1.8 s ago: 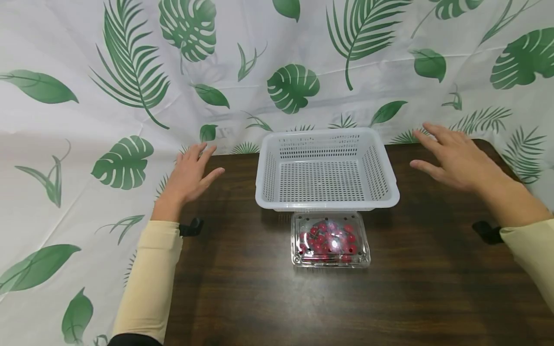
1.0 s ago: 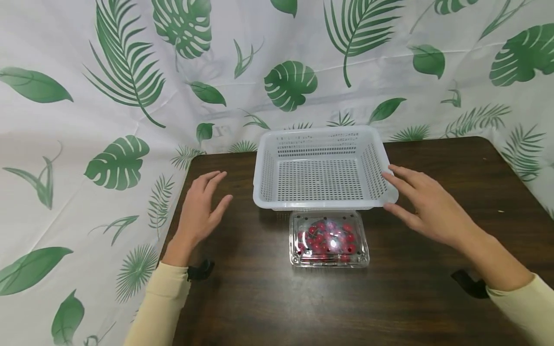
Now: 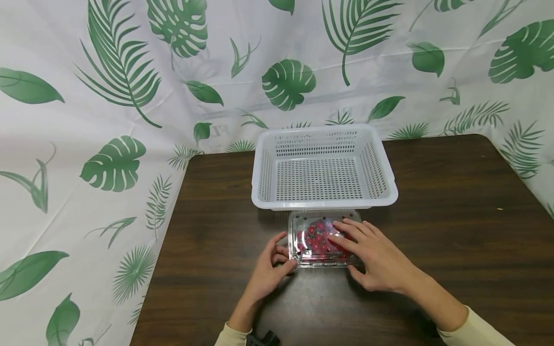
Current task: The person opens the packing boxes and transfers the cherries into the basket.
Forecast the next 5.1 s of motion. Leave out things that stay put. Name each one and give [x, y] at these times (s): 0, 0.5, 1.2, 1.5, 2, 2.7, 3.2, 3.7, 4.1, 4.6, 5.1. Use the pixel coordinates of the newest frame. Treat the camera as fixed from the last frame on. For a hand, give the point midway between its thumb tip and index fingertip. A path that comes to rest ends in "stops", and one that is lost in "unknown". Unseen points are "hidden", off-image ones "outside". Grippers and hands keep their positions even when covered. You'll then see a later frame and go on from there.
clear plastic clamshell box: [326, 238] [326, 239] [326, 237] [326, 236] [325, 237] [326, 240] [325, 242] [326, 247] [326, 253] [333, 256] [342, 255]
left hand: [294, 246] [298, 250] [299, 252] [299, 252] [298, 251] [298, 251] [297, 251] [297, 255] [292, 258] [291, 251] [293, 236]
right hand: [341, 252] [340, 253] [333, 253] [332, 250] [330, 251] [331, 251] [330, 249] [337, 240] [342, 233] [365, 224] [399, 228]

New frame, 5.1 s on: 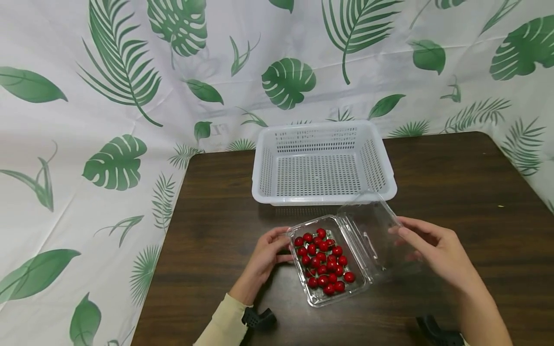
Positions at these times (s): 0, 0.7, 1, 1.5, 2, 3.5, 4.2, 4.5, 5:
red cherry: hidden hidden hidden hidden hidden hidden hidden [315, 239] [321, 229]
left hand: [294, 234] [296, 217] [296, 213] [293, 216] [295, 235] [296, 244] stops
right hand: [399, 225] [411, 245] [407, 242] [405, 241] [411, 240] [308, 239] [303, 242] [304, 239] [311, 227]

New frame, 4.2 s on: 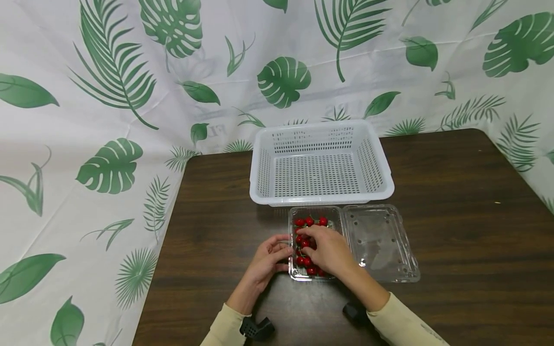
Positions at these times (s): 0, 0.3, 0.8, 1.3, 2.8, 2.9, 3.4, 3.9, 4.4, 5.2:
red cherry: hidden [313, 238] [317, 227] [330, 195] [308, 177] stops
right hand: [302, 242] [303, 239] [309, 226] [332, 195] [347, 181] [347, 181] [327, 209] [306, 256] stops

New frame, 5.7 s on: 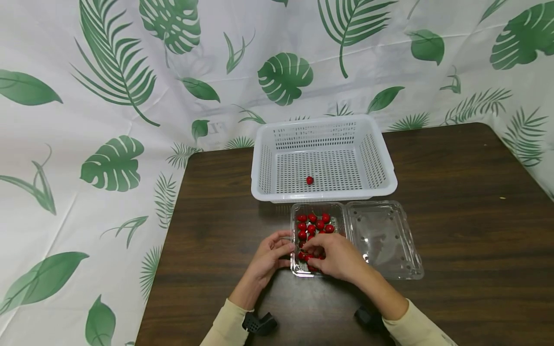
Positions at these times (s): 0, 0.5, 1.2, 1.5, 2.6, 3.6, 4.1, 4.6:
red cherry: hidden hidden hidden hidden [318, 243] [319, 224] [341, 192] [352, 184]
right hand: [308, 257] [309, 255] [313, 242] [318, 229] [316, 245] [319, 223] [342, 191] [353, 181]

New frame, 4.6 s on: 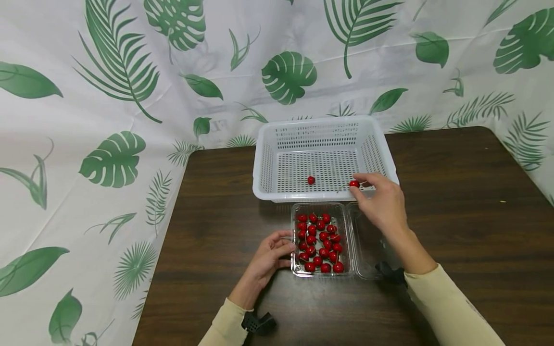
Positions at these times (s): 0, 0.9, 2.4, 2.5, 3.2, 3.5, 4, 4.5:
red cherry: [354, 185] [337, 178] stops
pair of red cherries: hidden hidden hidden hidden [317, 237] [318, 235] [323, 222] [346, 190]
right hand: [356, 181] [320, 222] [309, 244] [310, 244] [310, 240] [310, 238] [316, 224] [340, 194]

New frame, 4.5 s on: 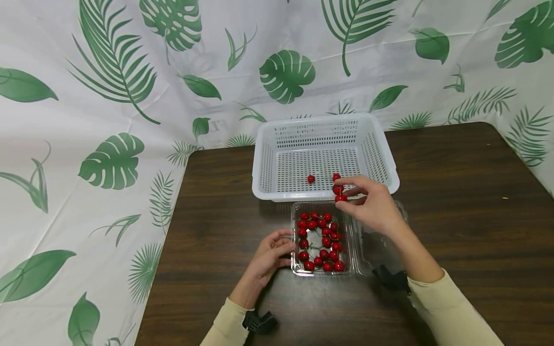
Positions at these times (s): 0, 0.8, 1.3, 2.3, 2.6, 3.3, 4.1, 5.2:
pair of red cherries: [339, 194] [349, 182] [312, 177] stops
pair of red cherries: [304, 250] [304, 250] [304, 250] [304, 250] [303, 248] [306, 247] [308, 238] [340, 187]
right hand: [339, 194] [348, 181] [349, 180] [303, 246] [301, 249] [302, 250] [307, 239] [342, 187]

